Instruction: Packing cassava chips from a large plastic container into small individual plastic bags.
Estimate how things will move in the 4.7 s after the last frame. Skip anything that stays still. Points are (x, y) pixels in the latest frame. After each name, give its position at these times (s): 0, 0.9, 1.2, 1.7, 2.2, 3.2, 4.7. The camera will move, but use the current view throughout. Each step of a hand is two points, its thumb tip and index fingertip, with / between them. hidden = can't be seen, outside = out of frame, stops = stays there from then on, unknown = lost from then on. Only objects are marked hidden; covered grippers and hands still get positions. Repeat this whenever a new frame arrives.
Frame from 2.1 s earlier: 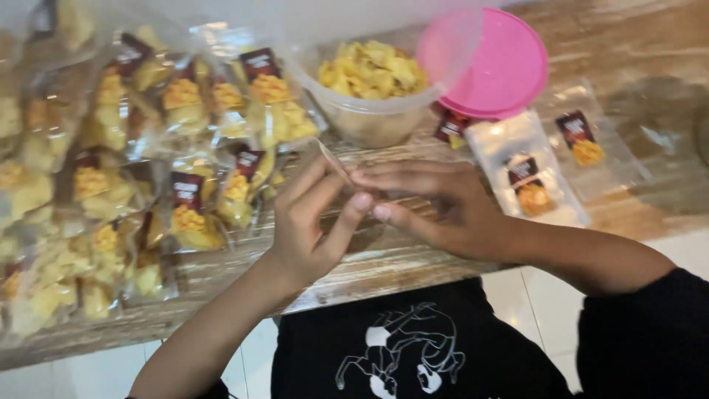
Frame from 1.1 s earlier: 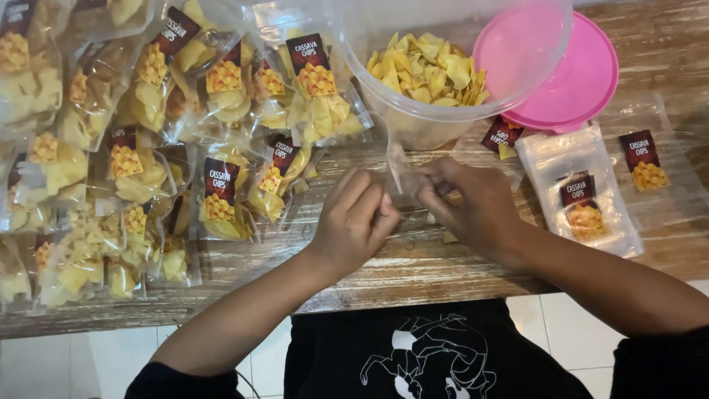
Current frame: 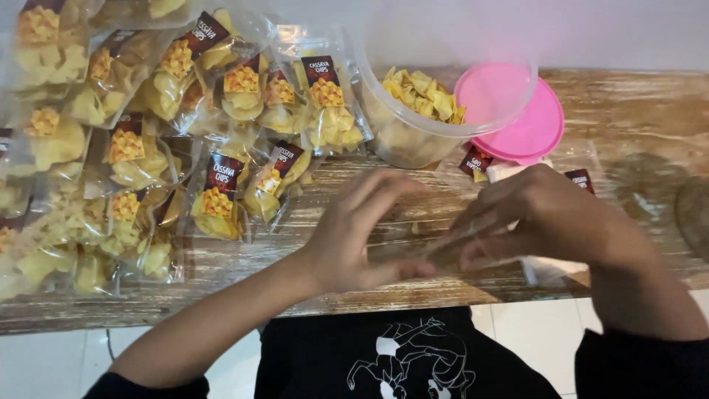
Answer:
small clear plastic bag: (454, 244) (392, 208) (388, 207) (374, 207) (376, 206) (389, 226) (388, 206)
small pinch of yellow cassava chips: hidden hidden hidden (436, 73) (458, 120) (375, 247) (377, 227)
left hand: (430, 275)/(429, 195) (395, 158)/(428, 171) (393, 155)/(433, 168) (376, 170)/(434, 175) (375, 179)/(416, 186) (385, 175)/(454, 206) (380, 151)/(430, 169)
right hand: (468, 265)/(445, 247) (397, 110)/(382, 89) (399, 131)/(396, 118) (443, 89)/(415, 87) (457, 145)/(438, 122) (418, 80)/(413, 91) (401, 152)/(393, 136)

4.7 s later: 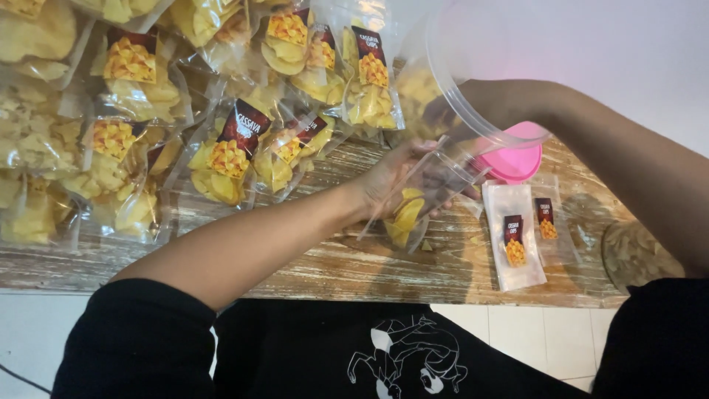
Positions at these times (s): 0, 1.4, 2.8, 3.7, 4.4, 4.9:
small pinch of yellow cassava chips: (405, 216) (410, 220) (399, 234) stops
handful of yellow cassava chips: hidden (587, 64) (424, 204) stops
left hand: (433, 141)/(468, 169) (438, 154)/(475, 187) (437, 145)/(471, 179) (430, 140)/(471, 171) (426, 137)/(470, 153) (427, 138)/(465, 164)
right hand: (438, 147)/(423, 131) (581, 77)/(581, 57) (428, 136)/(389, 87) (423, 133)/(411, 120) (424, 133)/(404, 115) (413, 142)/(404, 111)

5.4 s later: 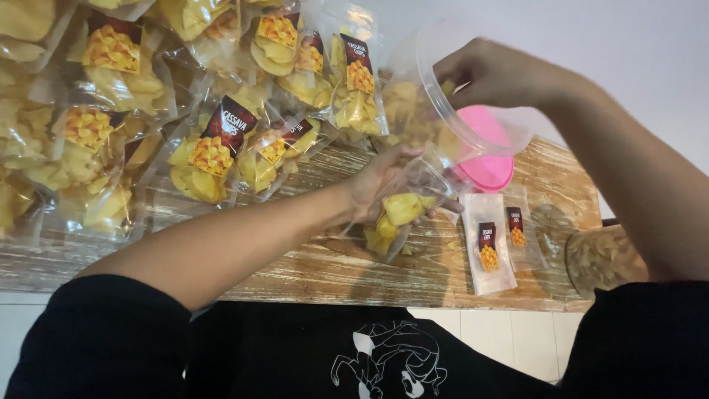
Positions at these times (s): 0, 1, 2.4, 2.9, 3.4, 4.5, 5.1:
small clear plastic bag: (403, 206) (410, 209) (410, 216) (404, 210) (414, 209) (433, 188) (424, 189)
small pinch of yellow cassava chips: (381, 234) (388, 235) (388, 234) (382, 234) (396, 231) (419, 216) (410, 209)
handful of yellow cassava chips: (404, 207) (406, 213) (404, 222) (399, 214) (409, 212) (424, 194) (418, 194)
handful of yellow cassava chips: (448, 88) (469, 175) (417, 207) (412, 198) (422, 196) (434, 176) (426, 178)
handful of yellow cassava chips: hidden hidden hidden hidden (441, 94) (502, 72) (522, 72)
left hand: (420, 152)/(456, 188) (425, 175)/(462, 183) (425, 180)/(465, 160) (436, 164)/(462, 161) (428, 167)/(470, 162) (435, 144)/(467, 157) (428, 159)/(453, 149)
right hand: (450, 104)/(424, 103) (473, 192)/(444, 174) (414, 125)/(385, 87) (426, 61)/(419, 54) (443, 114)/(431, 89) (502, 93)/(498, 76) (524, 94)/(524, 87)

